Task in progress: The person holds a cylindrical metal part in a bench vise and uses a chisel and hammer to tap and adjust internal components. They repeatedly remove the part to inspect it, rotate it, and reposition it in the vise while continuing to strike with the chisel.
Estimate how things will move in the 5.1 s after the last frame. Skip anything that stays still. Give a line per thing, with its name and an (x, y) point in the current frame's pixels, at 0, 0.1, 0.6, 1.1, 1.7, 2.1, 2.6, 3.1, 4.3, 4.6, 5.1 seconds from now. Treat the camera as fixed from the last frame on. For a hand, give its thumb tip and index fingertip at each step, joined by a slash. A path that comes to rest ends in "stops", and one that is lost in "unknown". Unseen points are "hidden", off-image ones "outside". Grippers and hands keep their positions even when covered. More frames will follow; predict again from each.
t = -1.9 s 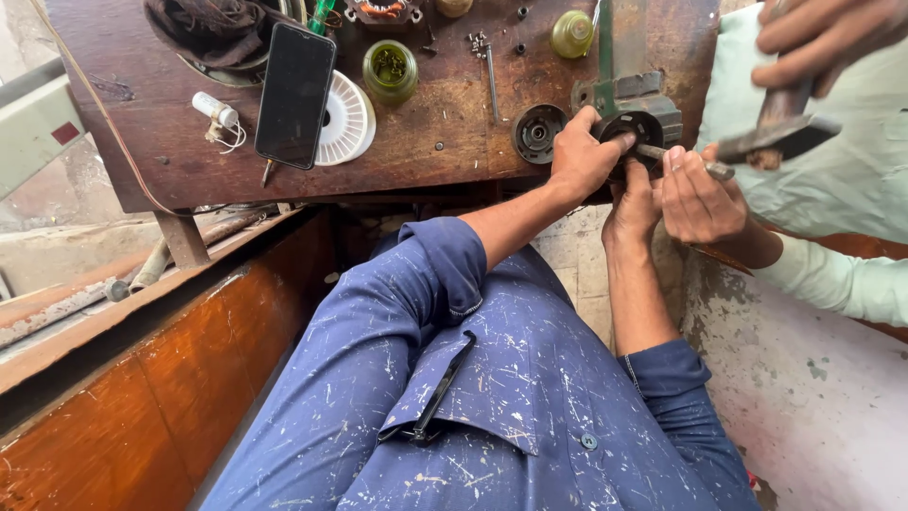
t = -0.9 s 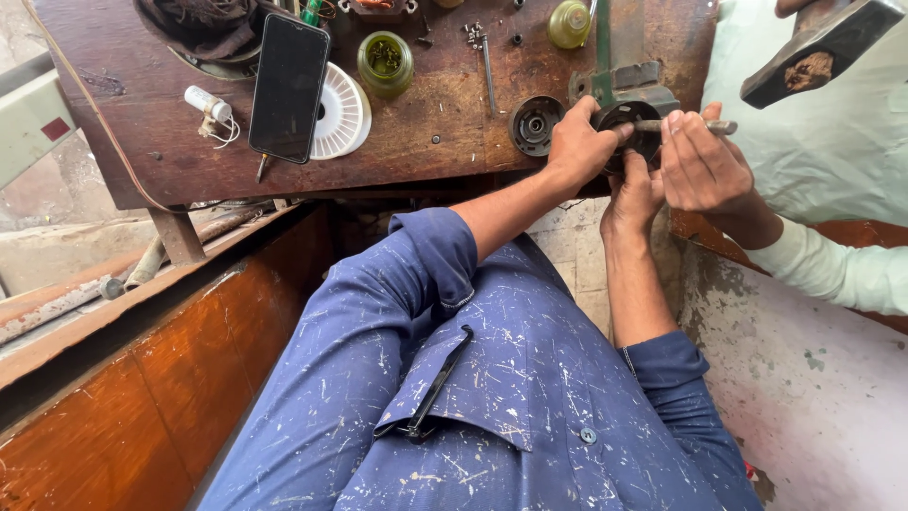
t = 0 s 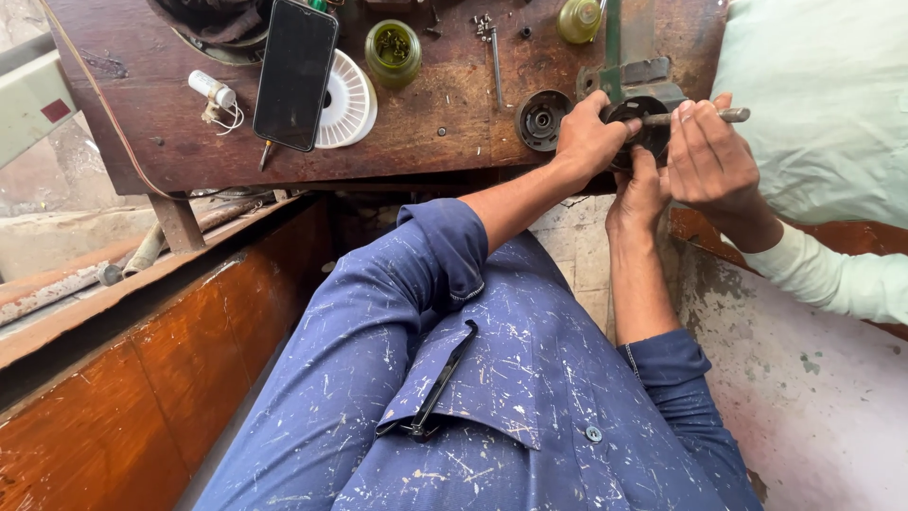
right hand: (636, 147)/(674, 118) (636, 145)/(666, 121) (638, 149)/(668, 131) (637, 149)/(685, 131) (635, 150)/(708, 123) (636, 147)/(655, 126) (638, 144)/(650, 136) (634, 146)/(653, 127) (634, 143)/(654, 129) (634, 140)/(650, 130) (633, 139)/(654, 120)

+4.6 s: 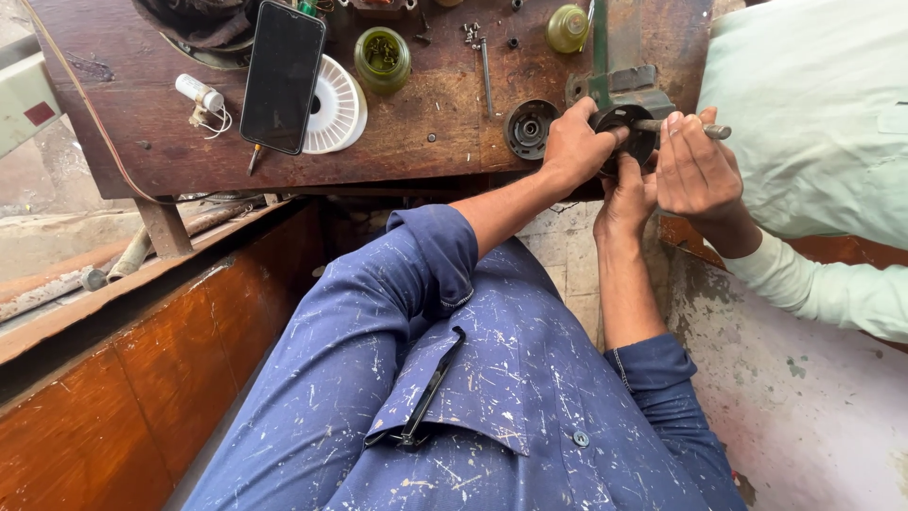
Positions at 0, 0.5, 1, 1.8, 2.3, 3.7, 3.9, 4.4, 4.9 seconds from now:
round black metal motor end cover: (626, 136) (625, 135) (626, 134) (628, 130) (615, 192) (614, 144) (614, 145) (623, 140) (624, 138)
left hand: (623, 132)/(606, 122) (622, 130)/(606, 120) (622, 129)/(605, 119) (623, 126)/(606, 116) (591, 191)/(622, 169) (612, 134)/(599, 137) (614, 137)/(602, 135) (620, 130)/(600, 124) (619, 130)/(605, 123)
right hand: (624, 149)/(640, 139) (622, 148)/(644, 130) (623, 149)/(644, 137) (624, 147)/(644, 132) (594, 204)/(627, 152) (619, 149)/(639, 144) (617, 151)/(642, 140) (618, 153)/(670, 140) (622, 151)/(643, 136)

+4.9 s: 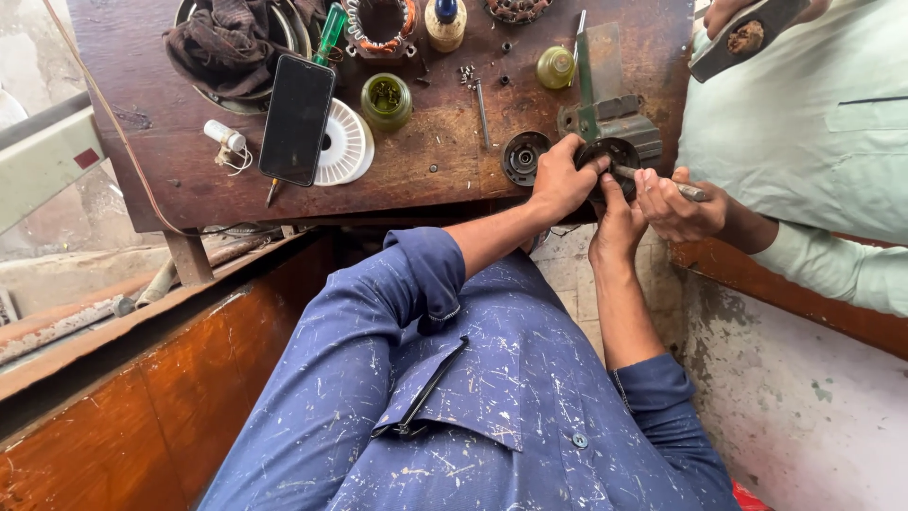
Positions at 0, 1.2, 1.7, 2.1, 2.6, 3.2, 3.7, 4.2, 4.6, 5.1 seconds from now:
right hand: (608, 179)/(627, 164) (605, 182)/(657, 154) (606, 182)/(647, 156) (608, 181)/(642, 161) (608, 181)/(650, 156) (608, 178)/(632, 158) (606, 180)/(642, 159) stops

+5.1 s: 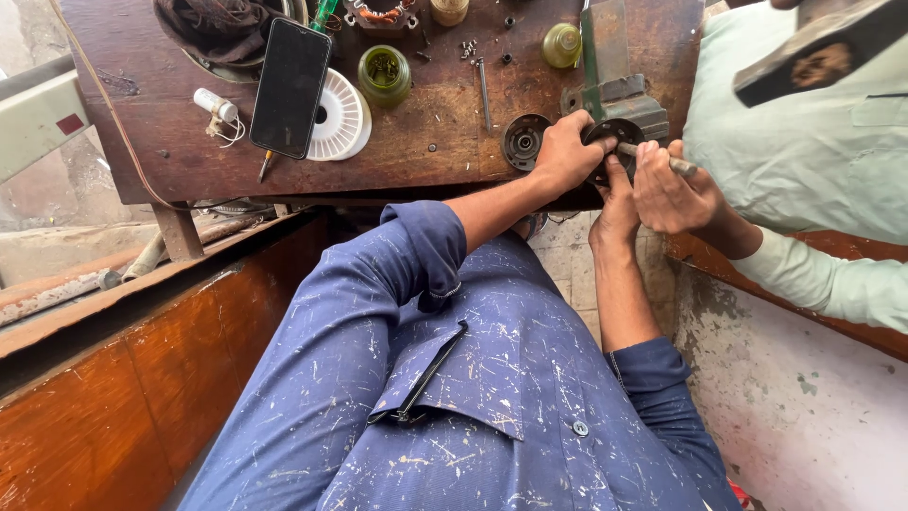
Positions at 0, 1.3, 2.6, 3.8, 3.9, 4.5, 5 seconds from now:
round black metal motor end cover: (616, 149) (615, 148) (589, 164) (451, 212) (427, 221) (379, 211) (374, 205)
left hand: (612, 141)/(598, 135) (612, 139)/(600, 133) (583, 171)/(585, 146) (449, 211)/(448, 186) (428, 216)/(424, 197) (374, 211)/(370, 193) (370, 207)/(366, 186)
right hand: (613, 164)/(649, 143) (614, 160)/(648, 135) (596, 171)/(619, 139) (525, 154)/(520, 144) (520, 138)/(523, 126) (483, 51)/(488, 44) (465, 43)/(469, 42)

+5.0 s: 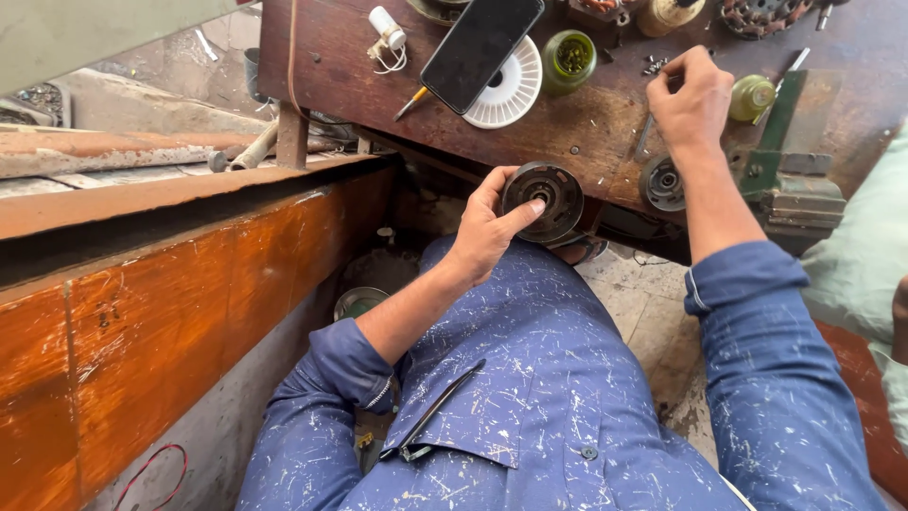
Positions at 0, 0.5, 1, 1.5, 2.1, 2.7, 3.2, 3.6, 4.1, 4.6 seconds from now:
round black metal motor end cover: (542, 203) (590, 216) (604, 227) (607, 229) (604, 227) (606, 230) (602, 226) (598, 237) (561, 214) (542, 224)
left hand: (540, 204)/(539, 180) (589, 215)/(591, 192) (610, 225)/(613, 200) (611, 229)/(620, 190) (607, 226)/(618, 192) (610, 228)/(622, 197) (606, 227)/(615, 195) (605, 236)/(621, 204) (563, 212)/(565, 180) (544, 222)/(544, 198)
right hand: (664, 76)/(668, 76) (659, 162)/(655, 154) (642, 212)/(634, 199) (640, 214)/(630, 201) (638, 213)/(633, 201) (642, 215)/(637, 203) (640, 217)/(634, 205) (638, 228)/(637, 217) (612, 138)/(613, 129) (645, 120)/(666, 108)

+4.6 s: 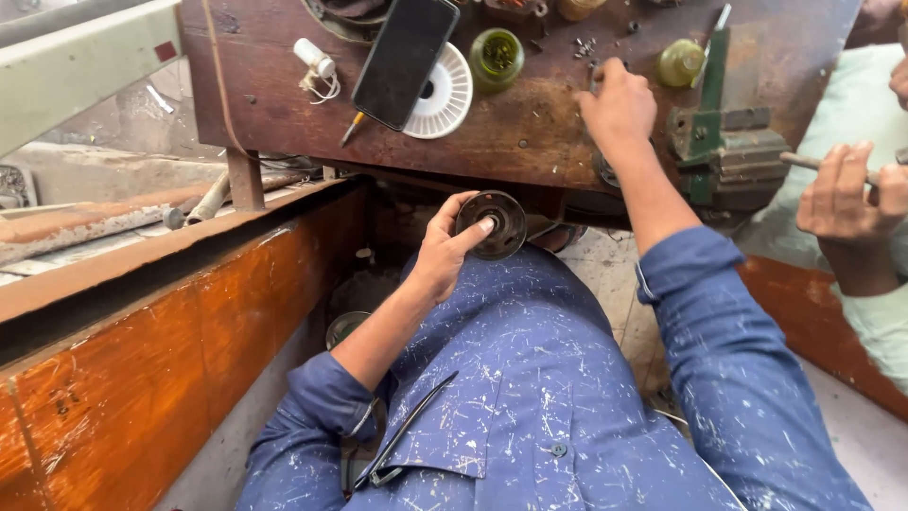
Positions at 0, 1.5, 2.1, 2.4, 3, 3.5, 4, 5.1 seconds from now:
round black metal motor end cover: (491, 226) (688, 200) stops
thin steel punch rod: hidden (860, 223) (857, 225) (852, 222) (844, 217) (840, 218) (839, 224) (847, 227)
left hand: (491, 224)/(489, 200) (689, 197)/(699, 167) (692, 192)/(698, 166) stops
right hand: (582, 97)/(601, 81) (745, 204)/(760, 205) (738, 198)/(743, 197) (739, 195)/(741, 195) stops

